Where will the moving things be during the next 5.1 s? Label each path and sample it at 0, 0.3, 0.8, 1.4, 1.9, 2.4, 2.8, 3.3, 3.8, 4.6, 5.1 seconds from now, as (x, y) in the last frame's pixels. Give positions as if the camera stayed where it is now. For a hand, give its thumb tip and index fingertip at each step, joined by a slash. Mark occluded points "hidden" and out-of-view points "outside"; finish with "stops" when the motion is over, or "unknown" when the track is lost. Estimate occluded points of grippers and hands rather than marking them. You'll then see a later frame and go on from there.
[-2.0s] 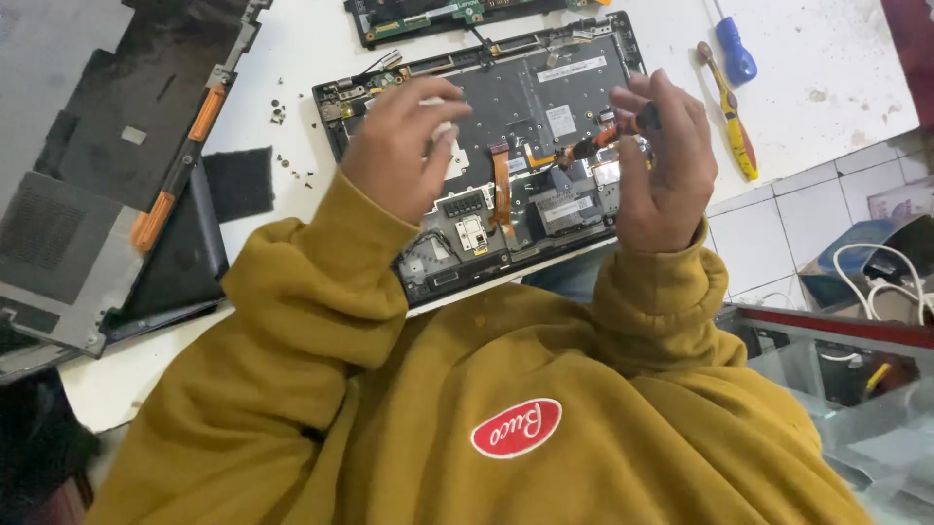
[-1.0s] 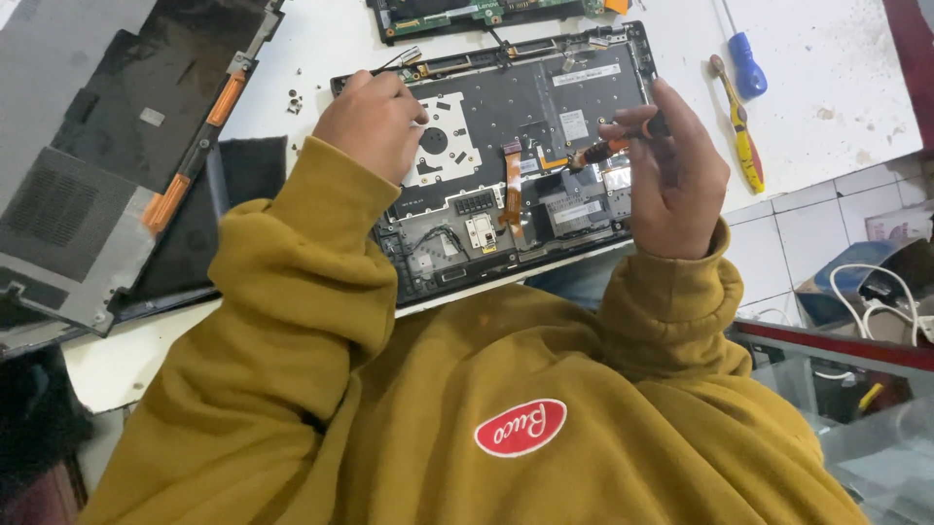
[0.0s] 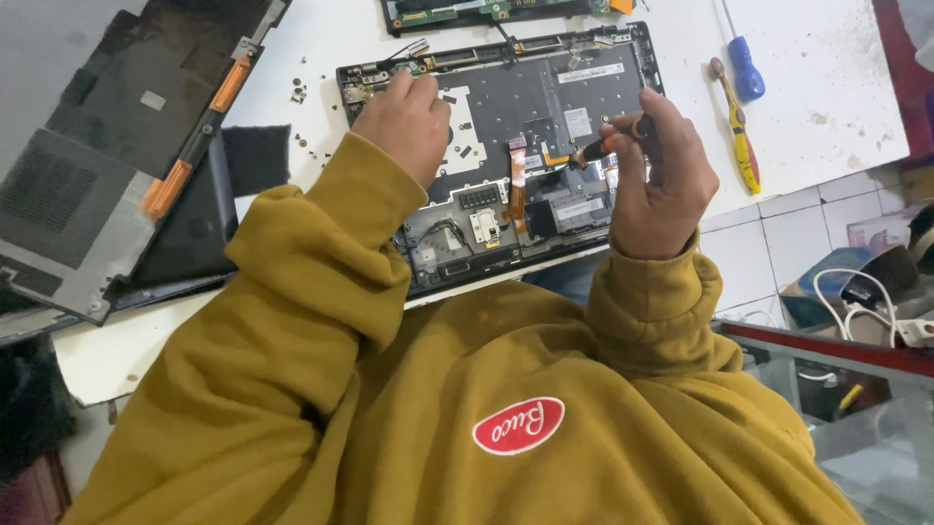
orange and black screwdriver: (607, 143) (625, 142) (627, 158) (590, 152) (594, 148) stops
left hand: (422, 132)/(428, 127) (421, 109)/(438, 105) (454, 108)/(465, 113) (474, 125)/(482, 129) (480, 127)/(485, 130) (482, 129)/(486, 131) (481, 129)/(487, 131) (485, 131)/(489, 137) stops
right hand: (631, 128)/(645, 99) (648, 124)/(677, 99) (671, 148)/(714, 132) (628, 163)/(674, 150) (634, 162)/(679, 147) (641, 162)/(684, 148) (646, 163)/(690, 150) (637, 163)/(684, 149) (642, 165)/(686, 149) (637, 162)/(684, 144) (638, 159)/(684, 139)

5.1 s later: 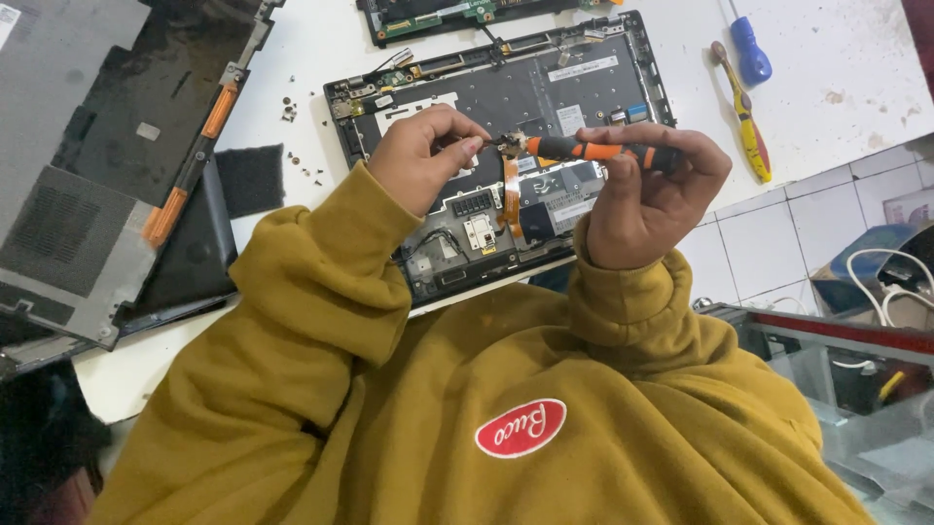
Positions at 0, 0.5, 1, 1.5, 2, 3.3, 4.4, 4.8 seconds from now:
orange and black screwdriver: (584, 150) (683, 143) (684, 138) (668, 136) (663, 138) (678, 139) (613, 141) (609, 138)
left hand: (475, 140)/(484, 143) (477, 153)/(490, 154) (472, 162)/(485, 162) (471, 163)/(484, 167) (472, 165)/(484, 166) (475, 167)/(485, 168) (504, 179)/(512, 180) (503, 172)/(506, 178)
right hand: (625, 157)/(672, 134) (723, 128)/(778, 104) (703, 118)/(747, 86) (683, 119)/(723, 84) (681, 119)/(718, 84) (697, 117)/(748, 88) (659, 121)/(696, 96) (657, 120)/(689, 98)

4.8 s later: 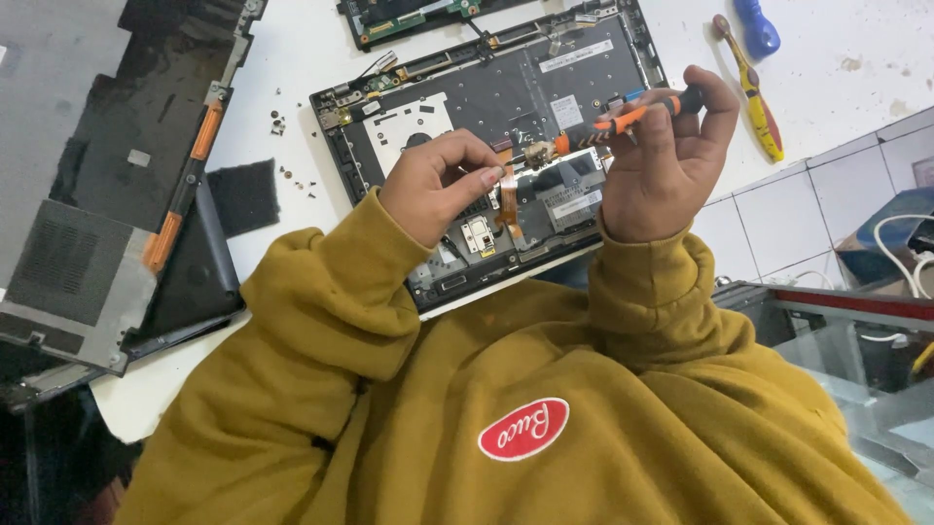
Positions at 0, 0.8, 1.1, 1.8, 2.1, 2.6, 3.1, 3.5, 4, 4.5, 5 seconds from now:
orange and black screwdriver: (606, 128) (584, 141) (579, 140) (576, 145) (577, 147) stops
left hand: (497, 170)/(501, 176) (469, 150)/(479, 149) (469, 149)/(476, 149) (469, 149)/(476, 148) (469, 148)/(474, 151) (468, 148)/(474, 152) (470, 150)/(478, 152) (471, 148)/(475, 153) (471, 150)/(473, 158) (472, 152)/(473, 163) (471, 147)/(470, 166)
right hand: (654, 107)/(688, 80) (636, 134)/(679, 101) (630, 143)/(672, 112) (618, 142)/(655, 124) (617, 142)/(655, 124) (621, 146)/(657, 124) stops

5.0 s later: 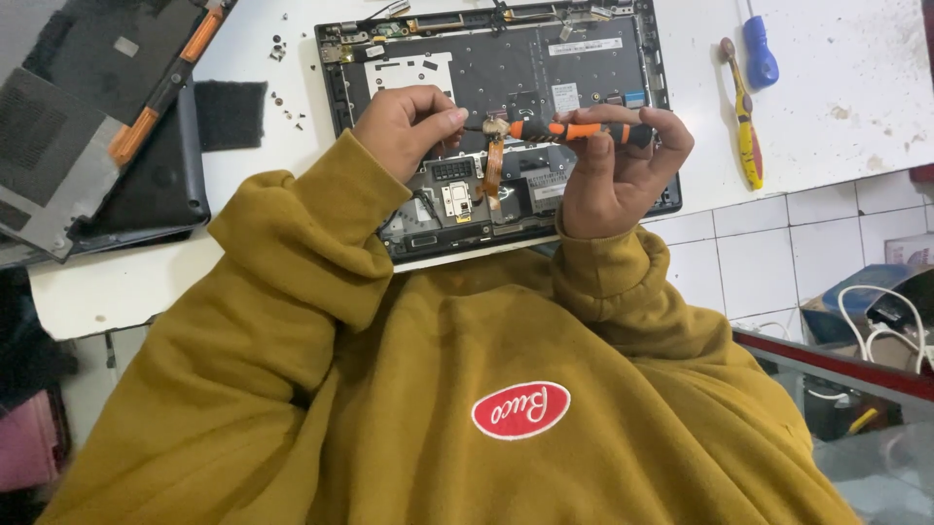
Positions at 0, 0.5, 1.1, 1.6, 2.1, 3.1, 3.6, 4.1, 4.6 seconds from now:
orange and black screwdriver: (559, 131) (559, 130) (561, 128) (559, 129) (559, 132) (558, 130) (580, 127) (679, 121) (670, 127)
right hand: (604, 134)/(642, 116) (605, 134)/(641, 117) (606, 132)/(642, 118) (605, 134)/(642, 120) (605, 139)/(641, 123) (599, 135)/(639, 124) (626, 128)/(664, 120) (715, 97)/(765, 73) (698, 101)/(746, 74)

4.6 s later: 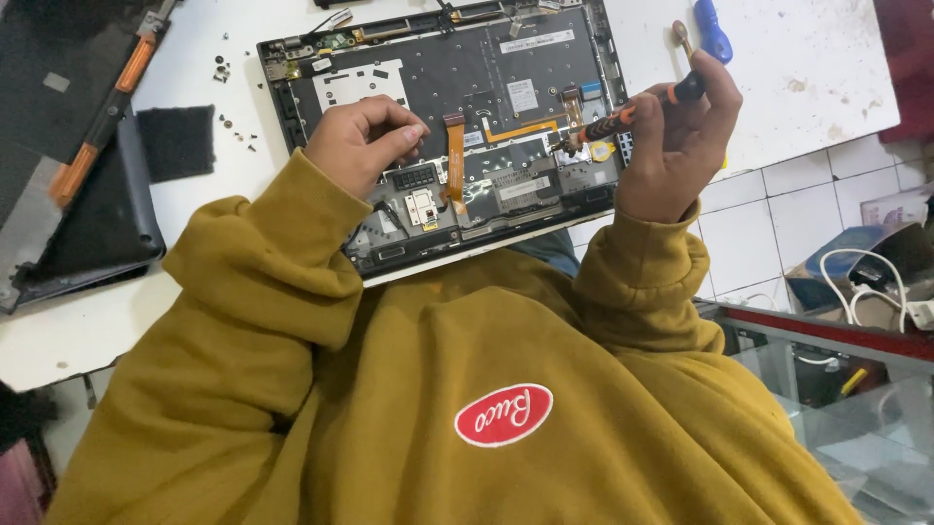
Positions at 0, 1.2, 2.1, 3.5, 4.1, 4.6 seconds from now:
orange and black screwdriver: (625, 118) (600, 124) (593, 117) (589, 124) (590, 128) (576, 130)
left hand: (417, 131)/(424, 133) (416, 132)/(423, 134) (423, 133)/(427, 135) (358, 92)/(363, 81) (362, 97)/(364, 87) (371, 101)/(366, 90)
right hand: (650, 90)/(692, 59) (614, 109)/(644, 67) (613, 102)/(624, 50) (602, 111)/(625, 59) (602, 118)/(619, 73) (592, 118)/(582, 87)

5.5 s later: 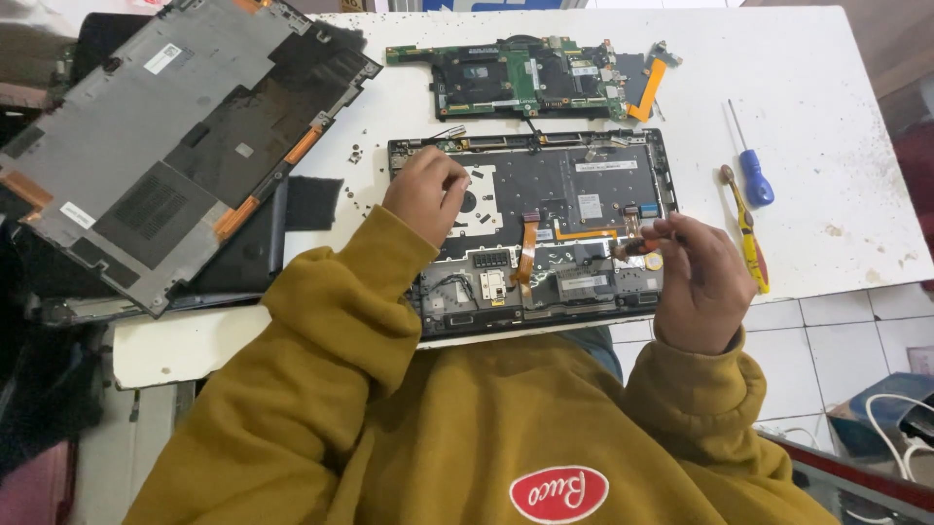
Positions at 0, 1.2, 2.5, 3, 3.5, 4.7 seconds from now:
orange and black screwdriver: (647, 244) (580, 233) stops
left hand: (465, 177)/(464, 177) (491, 201)/(491, 204) (492, 210)/(496, 209) stops
right hand: (672, 236)/(672, 214) (632, 242)/(652, 232) (627, 245)/(645, 238) stops

